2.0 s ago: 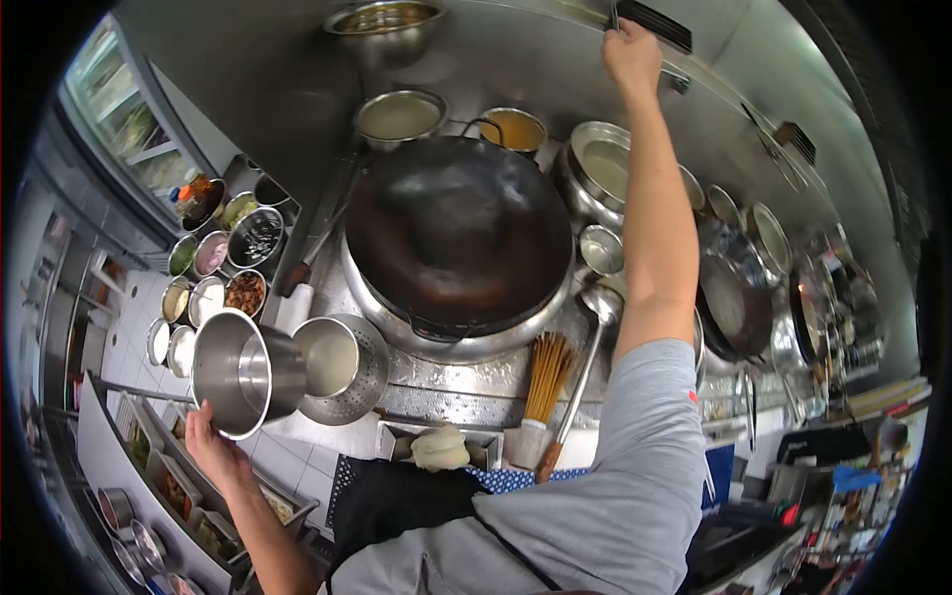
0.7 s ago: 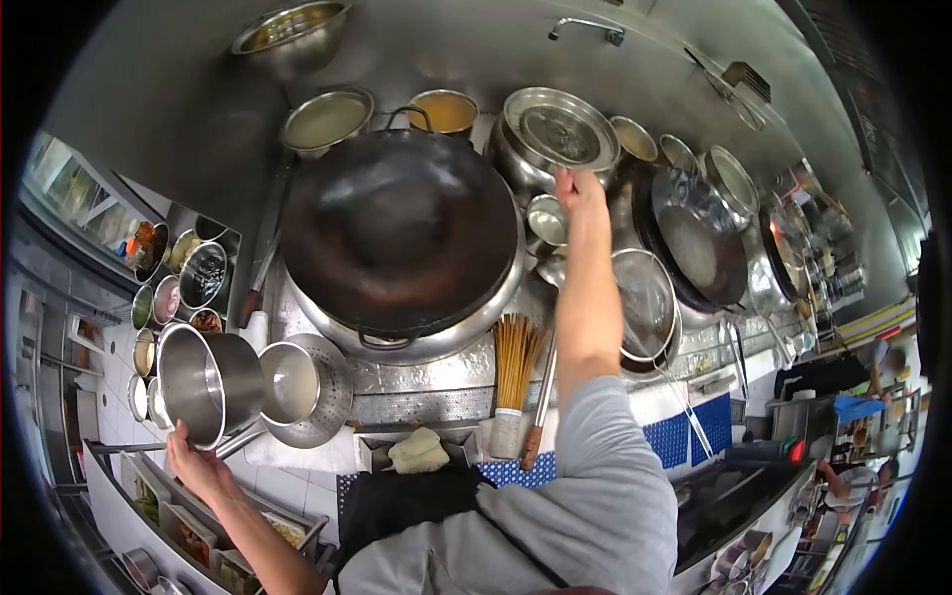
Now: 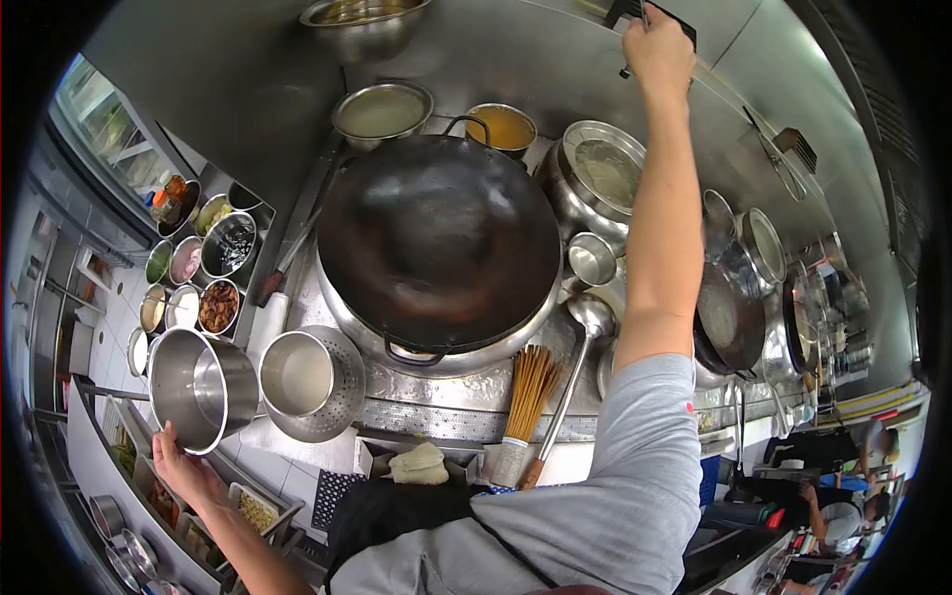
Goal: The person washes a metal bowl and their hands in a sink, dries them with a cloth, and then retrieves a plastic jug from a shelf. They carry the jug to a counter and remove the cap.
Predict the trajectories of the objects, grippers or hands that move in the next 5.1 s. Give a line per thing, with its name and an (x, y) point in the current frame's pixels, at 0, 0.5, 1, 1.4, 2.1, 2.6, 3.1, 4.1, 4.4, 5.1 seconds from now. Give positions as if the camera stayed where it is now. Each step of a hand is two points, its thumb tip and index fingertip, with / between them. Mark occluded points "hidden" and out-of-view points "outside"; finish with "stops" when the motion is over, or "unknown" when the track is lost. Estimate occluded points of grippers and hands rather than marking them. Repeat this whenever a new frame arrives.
deep steel pot: (201, 388) (202, 379) (199, 335) (218, 320) (201, 360) (190, 413) (236, 455) (162, 457) (146, 476) (102, 438)
wire-handled mesh skimmer: (640, 9) (581, 19) outside outside (521, 548) (534, 510) hidden hidden hidden hidden
steel pot of cloudy liquid: (297, 373) (297, 373) (297, 373) (297, 373) (297, 373) (297, 373) (297, 373) (293, 378) (299, 374) (178, 342)
left hand: (166, 423)/(173, 440) (171, 411)/(176, 430) (158, 352)/(154, 369) (173, 325)/(178, 321) (155, 380)/(160, 378) (162, 443)/(165, 435) (192, 461)/(197, 476) (138, 469)/(143, 481) (127, 491)/(131, 501) (91, 456)/(93, 461)
right hand: (637, 19)/(643, 7) (580, 80)/(589, 79) (699, 415)/(754, 318) unknown

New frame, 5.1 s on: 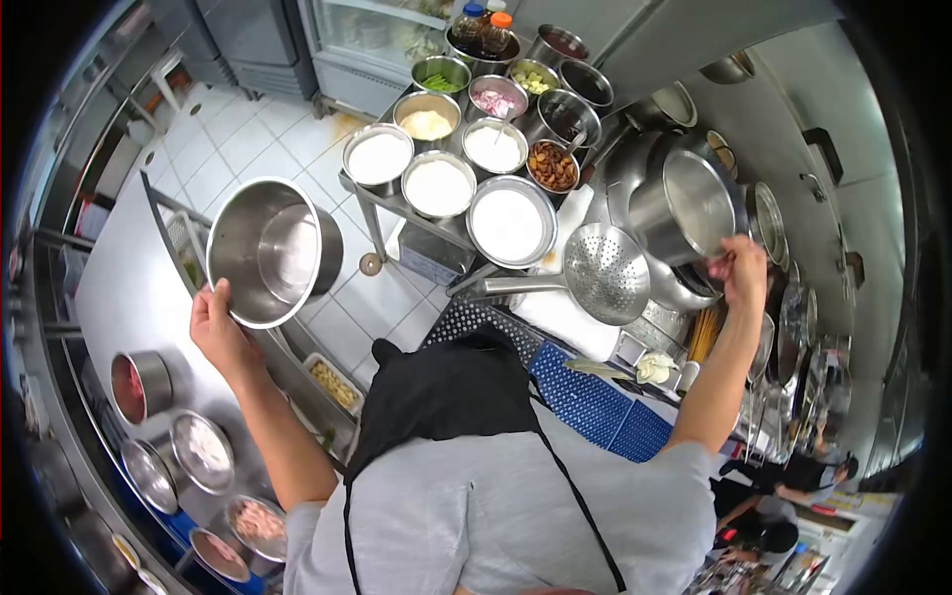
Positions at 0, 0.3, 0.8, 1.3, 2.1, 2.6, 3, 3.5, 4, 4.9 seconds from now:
deep steel pot: (274, 251) (271, 206) (252, 156) (250, 130) (246, 128) (224, 89) (207, 91) (151, 97) (134, 102) (88, 107)
steel pot of cloudy liquid: (684, 207) (654, 82) outside (514, 1) (506, 28) (493, 16) (493, 16) hidden hidden hidden
left hand: (219, 282)/(223, 291) (215, 228)/(213, 249) (206, 167)/(205, 176) (206, 137)/(205, 144) (203, 139)/(201, 151) (197, 113)/(195, 122) (191, 114)/(188, 116) (143, 118)/(139, 125) (128, 117)/(127, 119) (82, 121)/(83, 122)
right hand: (727, 236)/(725, 246) (706, 107)/(700, 113) (573, 6)/(573, 8) (530, 16)/(530, 18) (516, 41)/(524, 48) (556, 5)/(557, 10) outside (346, 142)/(356, 141) (271, 80)/(274, 82) (207, 72)/(210, 71)

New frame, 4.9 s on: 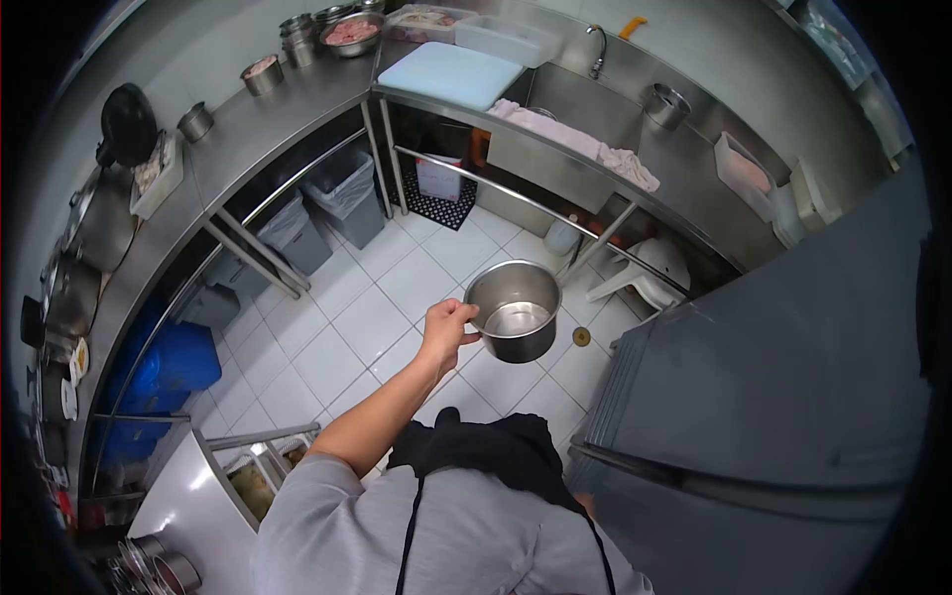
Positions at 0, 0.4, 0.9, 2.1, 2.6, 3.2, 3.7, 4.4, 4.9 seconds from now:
deep steel pot: (513, 309) (613, 163) (564, 52) (568, 67) (565, 66) (569, 56) (552, 89) (563, 71) (563, 71)
shallow steel strainer bowl: hidden (545, 115) (545, 115) (541, 114) (554, 94) (556, 100) (592, 108) (558, 86) (553, 96)
left hand: (475, 306)/(470, 315) (521, 204)/(519, 212) (478, 98)/(476, 103) (529, 99)/(523, 100) (528, 97)/(521, 101) (532, 90)/(527, 92) (523, 114)/(519, 115) (530, 93)/(524, 99) (528, 87)/(525, 89)
right hand: (564, 494)/(563, 502) (589, 324)/(587, 331) (581, 160)/(576, 168) (558, 125)/(561, 131) (609, 63)/(604, 64) (549, 133)/(549, 135) (601, 139)/(603, 145) (563, 123)/(562, 124) (556, 130)/(557, 134)

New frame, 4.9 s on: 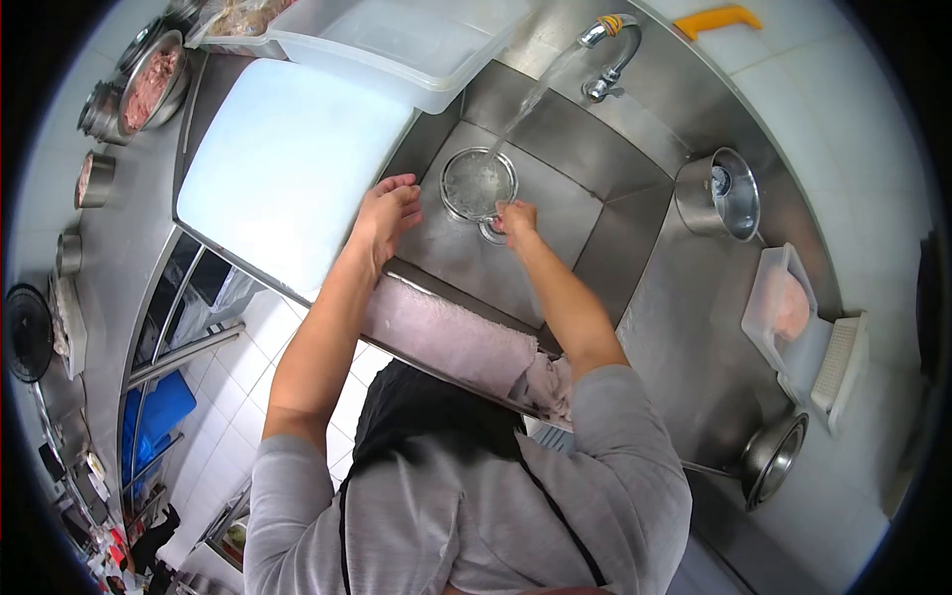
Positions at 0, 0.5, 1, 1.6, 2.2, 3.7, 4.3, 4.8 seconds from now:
left hand: (415, 185)/(416, 178) (487, 150)/(492, 155) (515, 134)/(537, 148) (496, 128)/(498, 150) (518, 149)/(522, 150) (508, 133)/(507, 138) (488, 112)/(504, 126) (522, 114)/(527, 110)
right hand: (497, 202)/(499, 205) (505, 130)/(497, 127) (517, 120)/(505, 123) (512, 135)/(503, 140) (512, 104)/(492, 113) (494, 131)/(497, 125) (503, 116)/(484, 127) (528, 152)/(518, 138)

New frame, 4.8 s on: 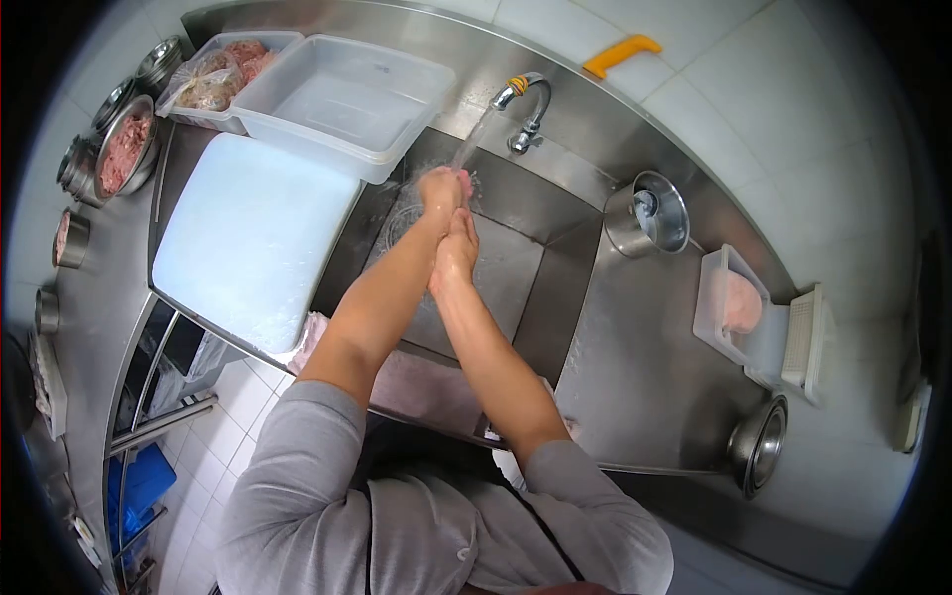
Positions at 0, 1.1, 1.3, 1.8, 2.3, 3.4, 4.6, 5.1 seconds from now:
deep steel pot: (405, 239) (409, 250) (405, 251) (389, 260) (376, 275) (412, 508) hidden hidden
shallow steel strainer bowl: (408, 229) (412, 238) (409, 240) (392, 250) (378, 264) (410, 507) hidden hidden
left hand: (455, 175)/(459, 171) (438, 269)/(431, 239) (432, 269)/(424, 236) (416, 285)/(416, 244) (419, 304)/(431, 272) (363, 580)/(367, 586) outside outside
right hand: (461, 210)/(452, 198) (546, 161)/(548, 164) (544, 158)/(542, 158) (544, 158)/(550, 160) (482, 289)/(486, 267) (362, 550)/(361, 544) outside outside

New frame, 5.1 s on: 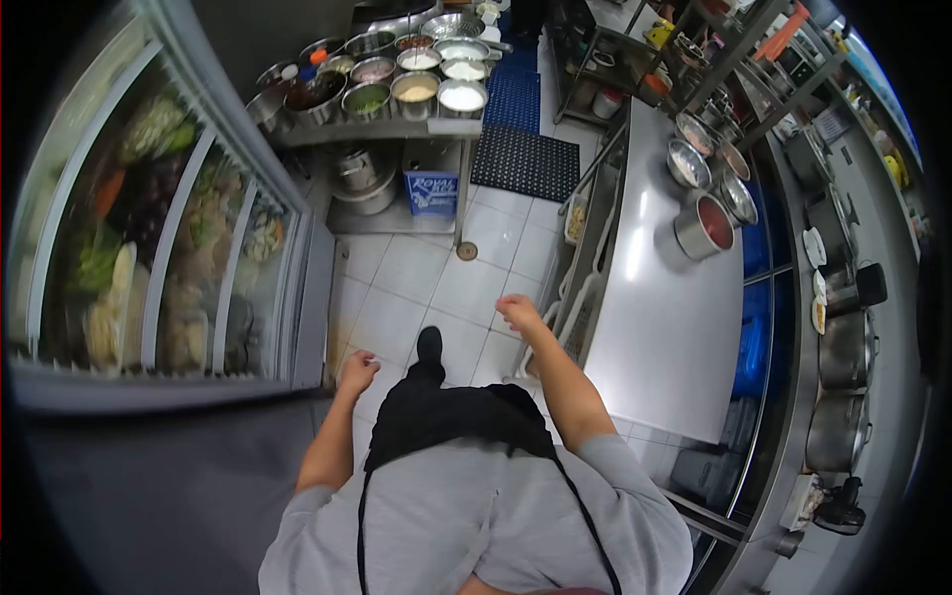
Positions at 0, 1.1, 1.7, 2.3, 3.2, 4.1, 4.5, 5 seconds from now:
left hand: (379, 364)/(371, 356) (561, 125)/(553, 122) (563, 65)/(557, 65) (517, 53)/(505, 58) (500, 45)/(500, 46) (509, 27)/(511, 28) (507, 35)/(509, 39) (528, 21)/(525, 20)
right hand: (495, 306)/(497, 305) (596, 103)/(601, 100) (592, 66)/(589, 64) (573, 47)/(573, 46) (517, 27)/(517, 28) (521, 22)/(511, 29) (514, 7)/(512, 13) (509, 19)/(504, 25)

